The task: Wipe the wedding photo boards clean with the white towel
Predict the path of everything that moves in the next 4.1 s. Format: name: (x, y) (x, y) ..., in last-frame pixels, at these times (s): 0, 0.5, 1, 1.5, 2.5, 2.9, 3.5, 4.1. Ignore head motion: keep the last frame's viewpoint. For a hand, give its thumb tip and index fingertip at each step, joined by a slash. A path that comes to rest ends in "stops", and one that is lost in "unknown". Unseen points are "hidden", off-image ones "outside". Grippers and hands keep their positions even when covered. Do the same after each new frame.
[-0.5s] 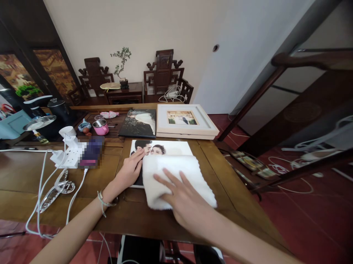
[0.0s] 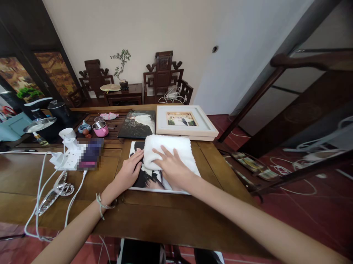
white folded towel: (170, 154) (193, 177) (162, 183) (168, 152) (199, 179) (189, 159) (201, 194) (186, 152)
left hand: (142, 162)/(148, 153) (142, 162)/(148, 153) (137, 156)/(142, 147) (143, 164)/(150, 156) stops
right hand: (168, 169)/(152, 163) (197, 199)/(175, 192) (171, 208)/(150, 211) (169, 165)/(153, 161) (211, 206)/(187, 203) (200, 178)/(181, 175) (208, 216)/(193, 225) (194, 169)/(175, 165)

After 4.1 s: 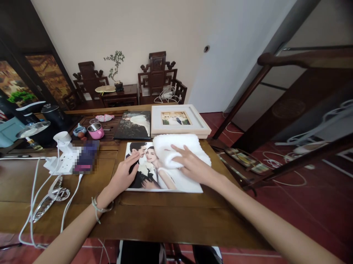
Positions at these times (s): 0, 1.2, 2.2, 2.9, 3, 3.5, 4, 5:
white folded towel: (180, 151) (176, 166) (172, 188) (172, 180) (173, 191) (169, 157) (168, 180) (180, 151)
right hand: (188, 167)/(170, 164) (180, 191)/(161, 185) (172, 220)/(154, 212) (169, 208)/(153, 200) (172, 224)/(154, 214) (163, 175)/(150, 167) (177, 204)/(161, 208) (175, 156)/(169, 157)

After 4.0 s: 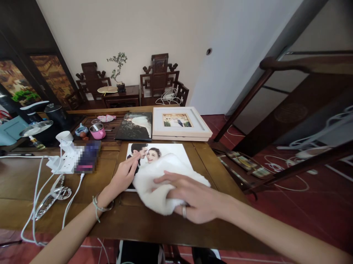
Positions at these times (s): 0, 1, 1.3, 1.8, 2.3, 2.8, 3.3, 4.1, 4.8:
white folded towel: (168, 182) (181, 153) (186, 194) (178, 153) (190, 169) (181, 155) (190, 181) (184, 158) (179, 149)
right hand: (177, 205)/(162, 209) (176, 158)/(170, 159) (190, 225)/(180, 222) (178, 165)/(172, 165) (191, 189)/(183, 191) (181, 172)/(174, 173) (190, 207)/(179, 206) (180, 176)/(170, 173) (174, 162)/(167, 160)

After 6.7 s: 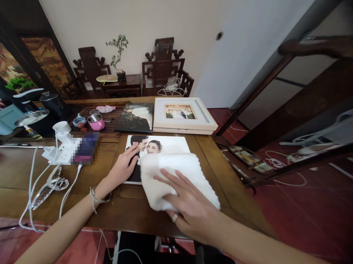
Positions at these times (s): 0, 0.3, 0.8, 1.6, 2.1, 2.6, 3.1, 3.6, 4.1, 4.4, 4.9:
white folded towel: (176, 180) (169, 151) (171, 179) (170, 169) (174, 154) (171, 172) (144, 134) (188, 142) (191, 177) (185, 141) (195, 179)
right hand: (170, 206)/(158, 201) (162, 166)/(152, 161) (165, 208)/(157, 204) (162, 195)/(150, 190) (163, 170)/(154, 165) (175, 196)/(163, 195) (134, 140)/(130, 142) (179, 138)/(174, 138) (186, 200)/(179, 201) (176, 149)/(172, 149) (194, 204)/(188, 208)

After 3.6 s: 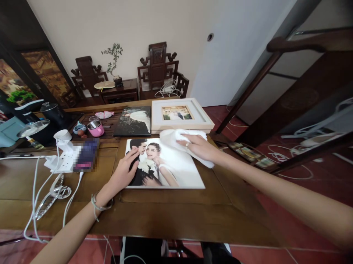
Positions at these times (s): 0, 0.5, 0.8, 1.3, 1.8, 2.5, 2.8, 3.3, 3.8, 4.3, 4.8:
white folded towel: (186, 143) (191, 178) (183, 143) (195, 180) (179, 141) (176, 162) (169, 145) (174, 174) (169, 158) (164, 151) (173, 176)
right hand: (177, 140)/(173, 140) (187, 201)/(180, 203) (175, 151)/(171, 151) (195, 205)/(190, 209) (171, 149)/(166, 148) (171, 183)/(161, 180) (161, 160)/(152, 156) (166, 200)/(157, 197) (161, 181)/(151, 174) (158, 169)/(148, 163) (171, 207)/(158, 202)

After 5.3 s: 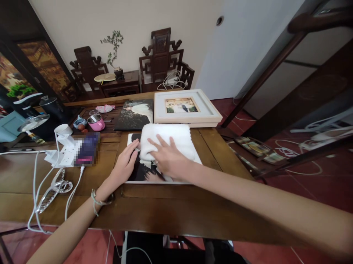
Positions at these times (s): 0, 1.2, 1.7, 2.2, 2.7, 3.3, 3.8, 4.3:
white folded towel: (167, 143) (144, 134) (185, 136) (190, 152) (186, 142) (187, 150) (191, 168) (173, 140)
left hand: (137, 152)/(141, 143) (140, 156)/(144, 151) (140, 156)/(144, 146) stops
right hand: (160, 162)/(149, 155) (141, 147)/(132, 150) (188, 149)/(175, 148) (197, 173)/(181, 174) (191, 161)/(177, 161) (191, 170)/(176, 170) (192, 198)/(178, 195) (171, 159)/(157, 155)

